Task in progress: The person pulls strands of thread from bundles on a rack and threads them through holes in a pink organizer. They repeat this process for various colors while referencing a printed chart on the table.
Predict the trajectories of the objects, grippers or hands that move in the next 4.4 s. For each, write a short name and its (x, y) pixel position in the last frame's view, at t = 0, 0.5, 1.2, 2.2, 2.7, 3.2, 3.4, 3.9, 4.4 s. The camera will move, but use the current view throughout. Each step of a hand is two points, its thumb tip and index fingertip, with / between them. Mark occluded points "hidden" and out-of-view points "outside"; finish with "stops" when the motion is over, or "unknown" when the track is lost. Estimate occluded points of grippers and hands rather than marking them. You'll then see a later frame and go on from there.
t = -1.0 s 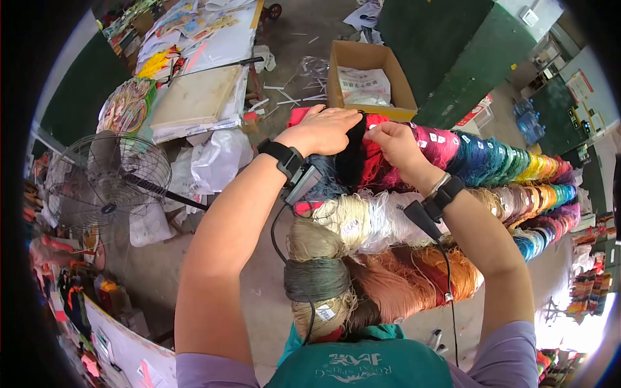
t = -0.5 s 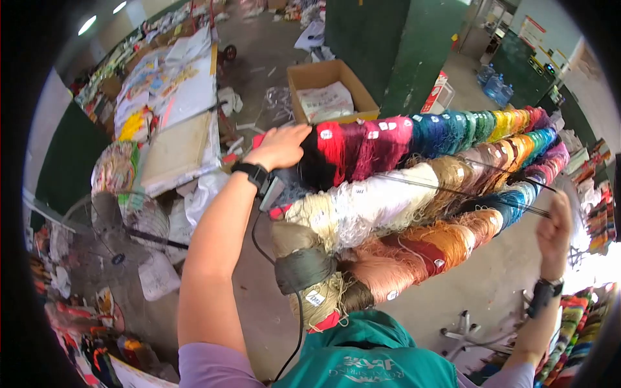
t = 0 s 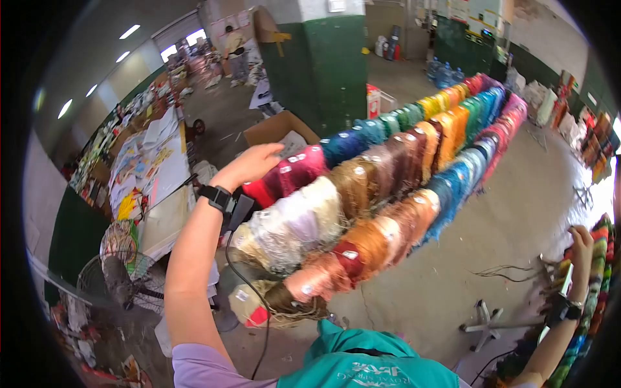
black thread strand: (524, 272) (574, 270) (588, 264) (582, 285) (572, 297) (579, 302) stops
left hand: (278, 160)/(283, 147) (573, 273)/(576, 261) (588, 262)/(584, 264) (583, 279)/(581, 279) (583, 285)/(580, 290) (580, 293)/(579, 294) stops
right hand: (572, 233)/(570, 232) (580, 270)/(574, 270) (589, 267)/(586, 268) (583, 280)/(583, 281) (580, 298)/(579, 298) stops

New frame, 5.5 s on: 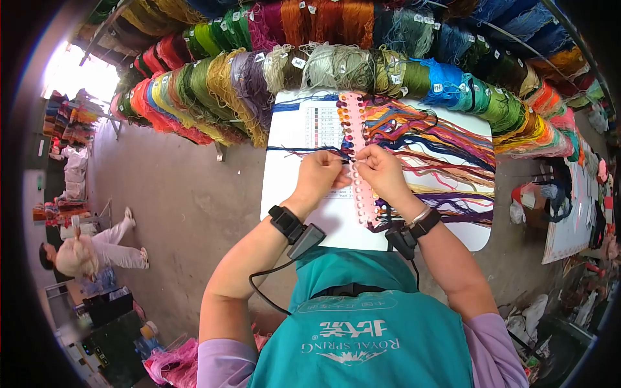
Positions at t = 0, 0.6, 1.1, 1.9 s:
black thread strand: (353, 161) (350, 166) (358, 164) (281, 161)
left hand: (340, 159)/(343, 164) (346, 169)/(350, 177) (353, 161)/(355, 166) (196, 160)/(200, 160)

